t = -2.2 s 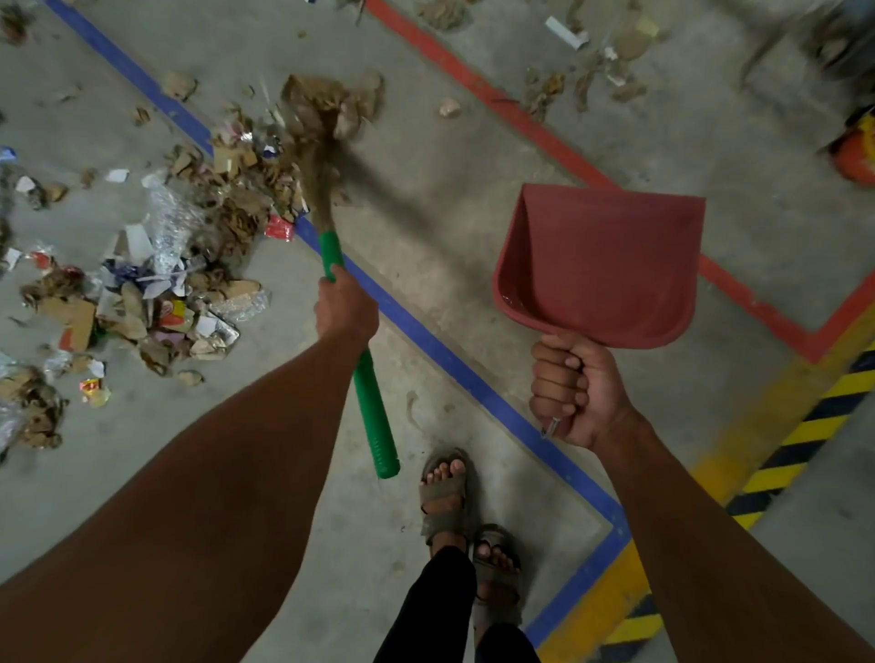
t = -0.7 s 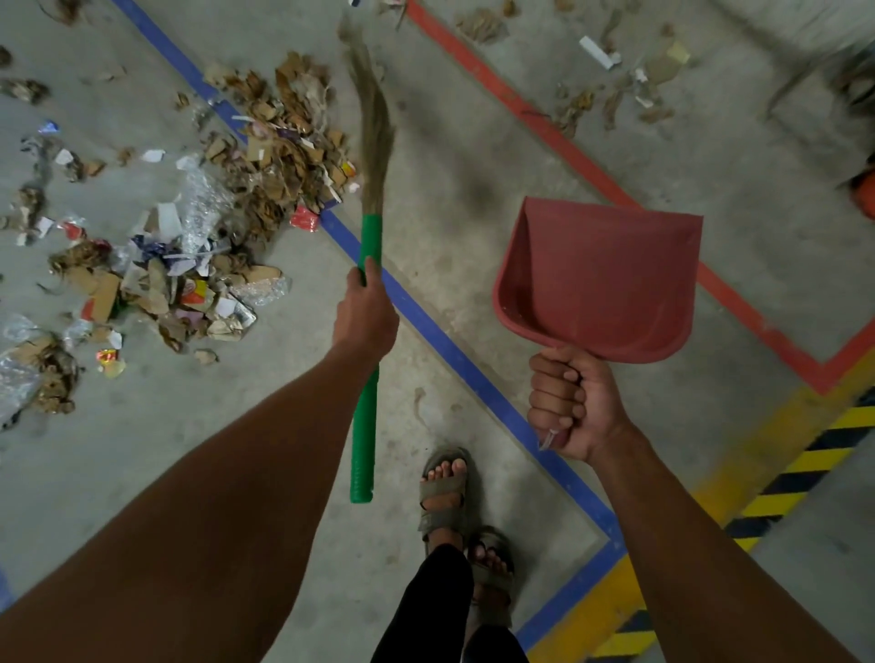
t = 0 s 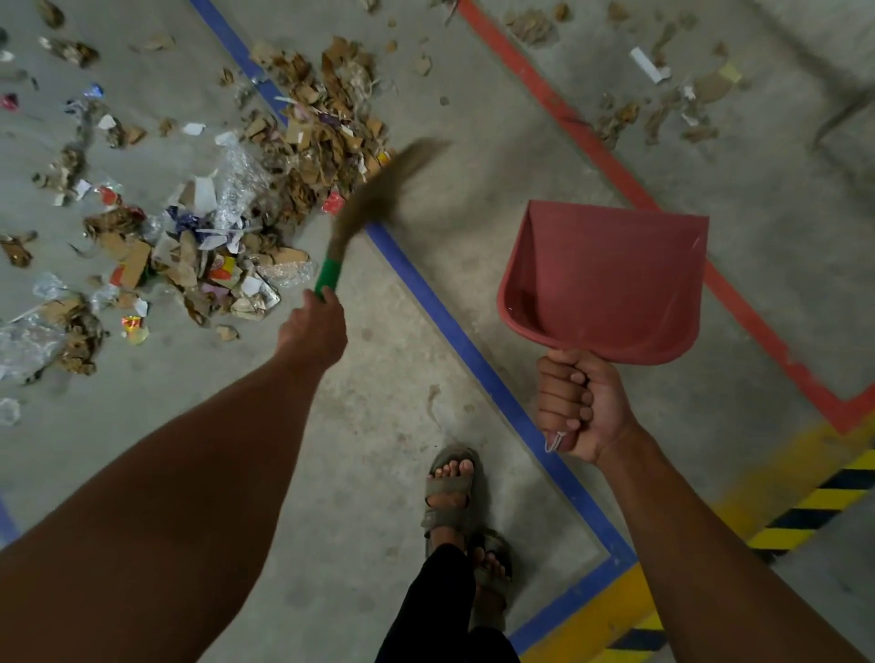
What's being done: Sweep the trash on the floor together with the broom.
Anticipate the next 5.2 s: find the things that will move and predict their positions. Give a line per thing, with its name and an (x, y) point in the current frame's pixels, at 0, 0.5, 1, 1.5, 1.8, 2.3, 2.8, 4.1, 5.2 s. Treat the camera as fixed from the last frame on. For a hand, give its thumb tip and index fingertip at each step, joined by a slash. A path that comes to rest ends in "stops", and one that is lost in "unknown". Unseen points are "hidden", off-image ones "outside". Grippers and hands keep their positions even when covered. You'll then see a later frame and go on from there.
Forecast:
grass broom with green handle: (330, 273) (480, 218) (642, 261) (512, 175) (627, 159) (631, 165) (651, 103) outside (702, 36)
red plastic dustpan: (603, 286) (691, 222) (851, 241) outside outside outside outside outside outside
pile of cardboard, paper and plastic scraps: (253, 198) (253, 198) (253, 198) (405, 123) (261, 182) stops
left hand: (330, 320)/(321, 289) (463, 277)/(468, 231) (620, 291)/(626, 267) (543, 211)/(509, 193) (620, 235)/(620, 182) (627, 201)/(618, 184) (646, 166)/(640, 122) (799, 138)/(802, 141) (697, 78)/(690, 57)
right hand: (545, 358)/(576, 377) (609, 295)/(639, 319) (759, 294)/(780, 320) (802, 236)/(832, 257) (816, 220)/(841, 240) (820, 216)/(842, 240) (872, 174)/outside outside (863, 88)/outside

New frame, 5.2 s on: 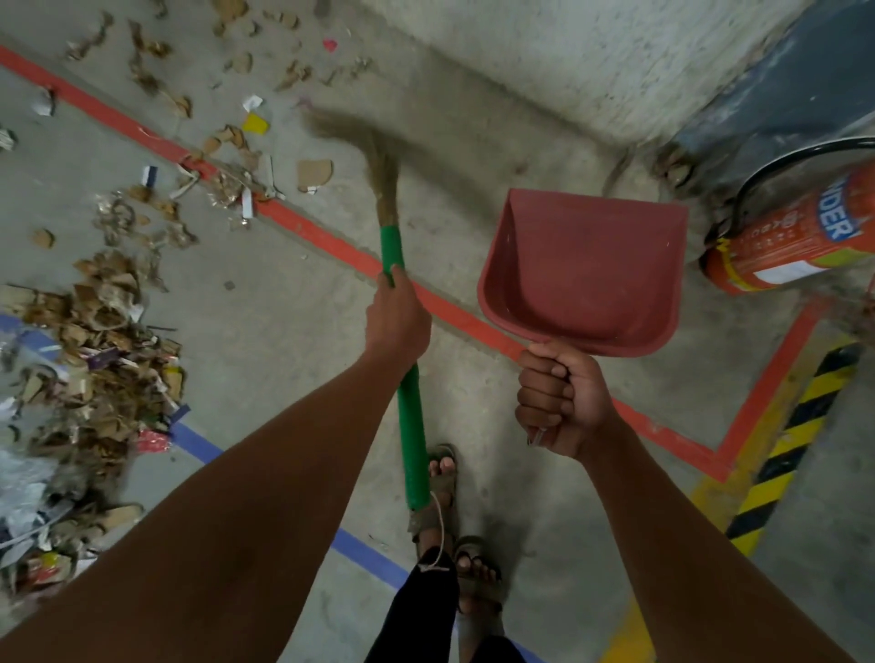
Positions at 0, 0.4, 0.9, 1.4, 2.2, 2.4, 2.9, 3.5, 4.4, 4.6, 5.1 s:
grass broom with green handle: (392, 256) (599, 166) (337, 261) (225, 340) (192, 459) (132, 477) (192, 424) (188, 315) (288, 165) (328, 152) (213, 206)
red plastic dustpan: (584, 276) (566, 256) (520, 253) (432, 287) (371, 395) (345, 415) (268, 378) (193, 250) (319, 54) (357, 43) (327, 58)
pile of cardboard, paper and plastic scraps: (82, 403) (82, 403) (82, 403) (10, 458) outside outside (95, 437) (95, 437) (95, 437) (95, 437) outside
left hand: (404, 302)/(394, 272) (458, 301)/(463, 309) (350, 302)/(342, 283) (257, 374)/(242, 362) (218, 489)/(211, 482) (170, 511)/(158, 495) (215, 457)/(197, 443) (211, 363)/(192, 323) (303, 218)/(292, 175) (332, 189)/(338, 174) (254, 239)/(224, 221)
right hand: (524, 352)/(556, 372) (513, 334)/(545, 354) (470, 335)/(504, 352) (399, 375)/(436, 385) (354, 493)/(397, 490) (331, 515)/(374, 513) (270, 473)/(309, 471) (199, 348)/(240, 346) (314, 157)/(346, 157) (351, 141)/(384, 142) (322, 152)/(350, 149)

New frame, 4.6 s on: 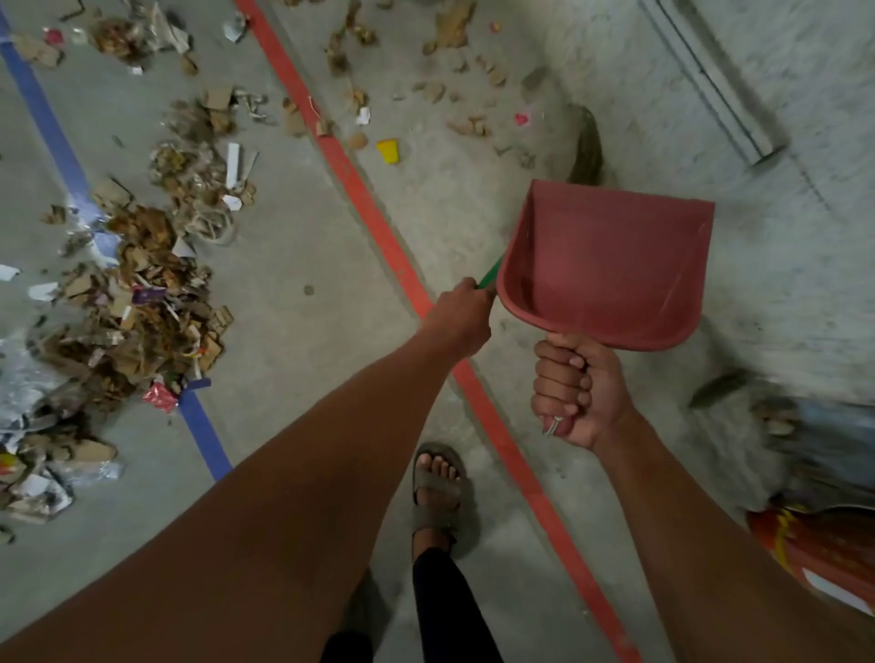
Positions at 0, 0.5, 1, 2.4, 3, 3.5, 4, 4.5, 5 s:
grass broom with green handle: (489, 278) (355, 271) (433, 247) (185, 285) (242, 346) (60, 379) (172, 423) outside outside
red plastic dustpan: (606, 268) (560, 245) (544, 239) (461, 233) (355, 259) (279, 299) (217, 315) (113, 389) outside
pile of cardboard, paper and plastic scraps: (116, 335) (113, 298) (109, 312) (34, 341) outside outside outside outside outside
left hand: (473, 315)/(485, 298) (376, 324)/(356, 288) (431, 294)/(432, 269) (228, 326)/(191, 306) (263, 384)/(243, 354) (109, 427)/(64, 390) (183, 475)/(166, 436) outside outside
right hand: (541, 344)/(573, 364) (501, 322)/(531, 339) (494, 317)/(525, 331) (424, 323)/(459, 336) (332, 356)/(369, 366) (266, 400)/(299, 408) (215, 421)/(253, 428) (120, 501)/(176, 492) (8, 557)/(54, 552)

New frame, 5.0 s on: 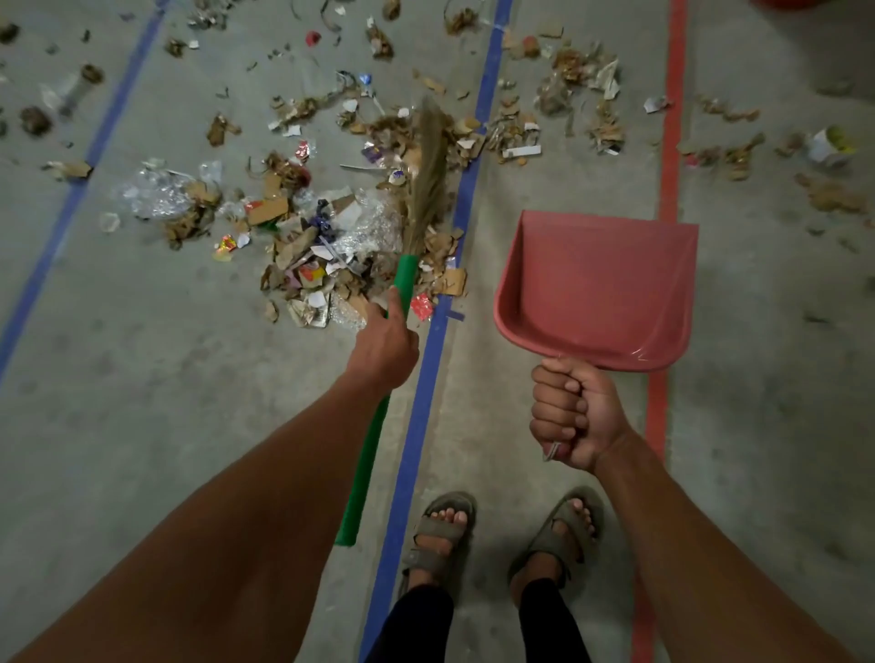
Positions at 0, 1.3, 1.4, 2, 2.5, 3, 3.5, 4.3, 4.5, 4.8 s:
grass broom with green handle: (405, 283) (304, 282) (280, 294) (306, 345) (309, 255) (289, 280) (427, 350) (497, 236) (574, 211) (723, 231)
red plastic dustpan: (597, 293) (445, 234) (429, 230) (414, 248) (445, 230) (457, 200) (519, 205) (713, 164) (820, 160) outside
pile of cardboard, paper and plastic scraps: (362, 226) (362, 226) (362, 226) (362, 226) (362, 175) (359, 192) stops
left hand: (407, 330)/(392, 287) (309, 319)/(290, 280) (292, 334)/(265, 293) (333, 366)/(312, 362) (332, 302)/(312, 269) (325, 319)/(282, 289) (458, 360)/(436, 369) (519, 263)/(480, 252) (591, 240)/(560, 230) (721, 263)/(700, 248)
right hand: (536, 368)/(567, 387) (409, 316)/(436, 328) (392, 312)/(423, 326) (392, 323)/(424, 330) (424, 304)/(452, 310) (432, 286)/(469, 295) (500, 291)/(534, 295) (658, 252)/(696, 266) (744, 248)/(782, 268) (861, 269)/outside

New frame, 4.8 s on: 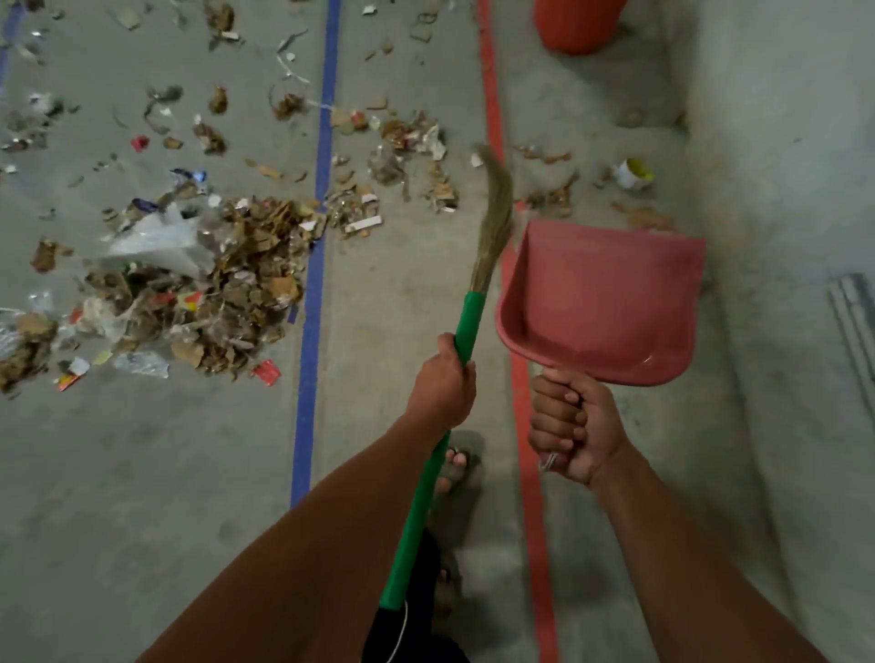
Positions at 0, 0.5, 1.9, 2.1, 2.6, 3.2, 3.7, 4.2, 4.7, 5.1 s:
grass broom with green handle: (468, 328) (628, 371) (644, 286) (632, 268) (703, 237) (662, 236) (655, 262) (644, 254) (601, 240) (681, 192)
red plastic dustpan: (602, 305) (789, 351) (787, 302) (792, 275) (849, 215) (823, 212) (833, 218) (806, 217) (792, 202) (818, 160)
left hand: (469, 360)/(454, 345) (595, 388)/(602, 369) (630, 307)/(629, 289) (621, 294)/(615, 279) (696, 271)/(691, 253) (668, 269)/(651, 241) (654, 300)/(646, 265) (632, 302)/(636, 260) (607, 282)/(595, 247) (666, 237)/(671, 198)
right hand: (540, 376)/(571, 397) (699, 382)/(721, 411) (707, 328)/(725, 352) (713, 308)/(732, 331) (781, 257)/(799, 279) (769, 252)/(787, 274) (778, 257)/(794, 279) (755, 259)/(771, 280) (745, 246)/(762, 268) (764, 207)/(784, 229)

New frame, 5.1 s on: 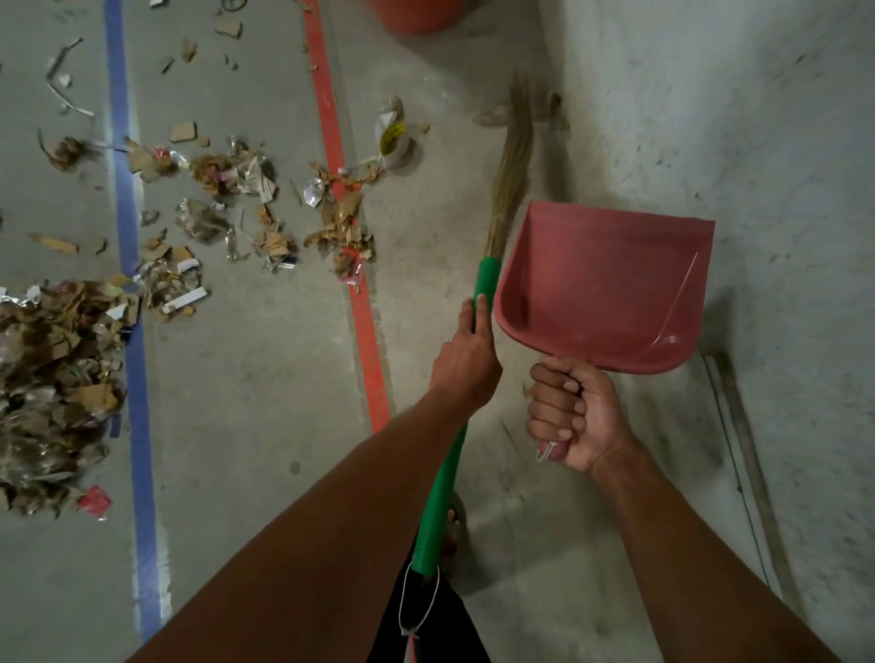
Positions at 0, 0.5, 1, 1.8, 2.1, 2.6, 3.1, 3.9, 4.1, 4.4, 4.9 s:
grass broom with green handle: (487, 286) (455, 228) (503, 197) (379, 156) (328, 185) (379, 218) (314, 237) (242, 339) (301, 340) (283, 388) (147, 386)
red plastic dustpan: (606, 290) (605, 229) (595, 177) (530, 151) (506, 137) (494, 148) (471, 163) (431, 244) (412, 256) (385, 283) (318, 268)
pile of cardboard, paper and plastic scraps: (59, 394) (59, 394) (59, 394) (59, 394) (59, 394) (59, 394) (59, 394) outside outside outside outside
left hand: (472, 350)/(476, 294) (460, 280)/(451, 240) (490, 237)/(498, 217) (390, 191)/(378, 174) (358, 227)/(325, 197) (386, 259)/(375, 230) (340, 287)/(310, 251) (271, 401)/(240, 356) (318, 405)/(298, 354) (289, 439)/(280, 399) (184, 445)/(147, 403)
right hand: (539, 364)/(570, 389) (538, 299)/(566, 321) (529, 247)/(555, 269) (475, 224)/(502, 242) (455, 213)/(483, 230) (449, 229)/(474, 239) (430, 248)/(456, 257) (397, 338)/(434, 349) (384, 352)/(421, 362) (364, 373)/(394, 381) (303, 361)/(325, 371)

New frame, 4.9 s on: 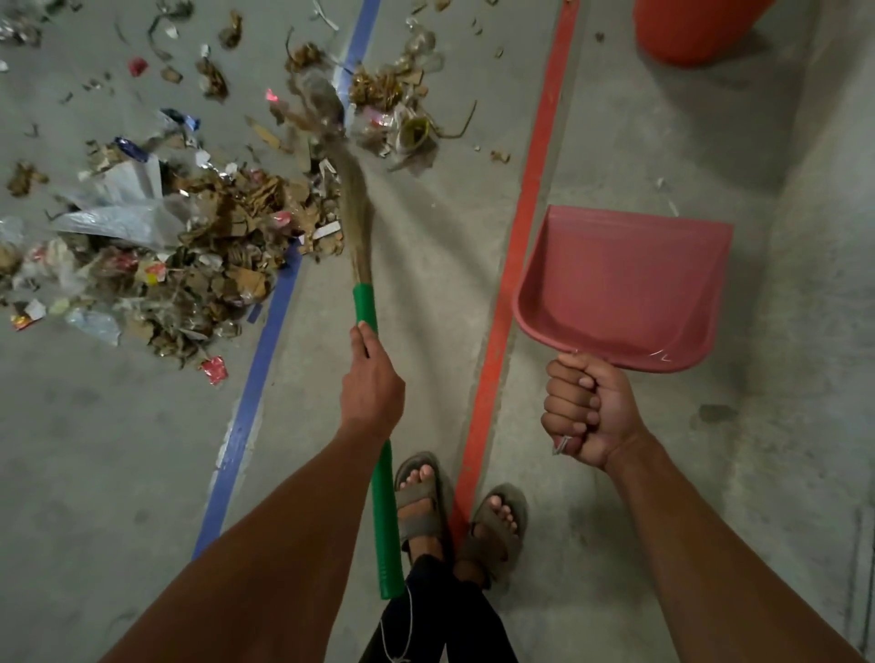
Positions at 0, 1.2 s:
grass broom with green handle: (366, 312) (440, 250)
red plastic dustpan: (623, 290) (702, 287)
pile of cardboard, paper and plastic scraps: (178, 246) (238, 225)
left hand: (377, 376)/(359, 326) (441, 294)/(431, 260)
right hand: (555, 362)/(586, 383) (614, 338)/(640, 365)

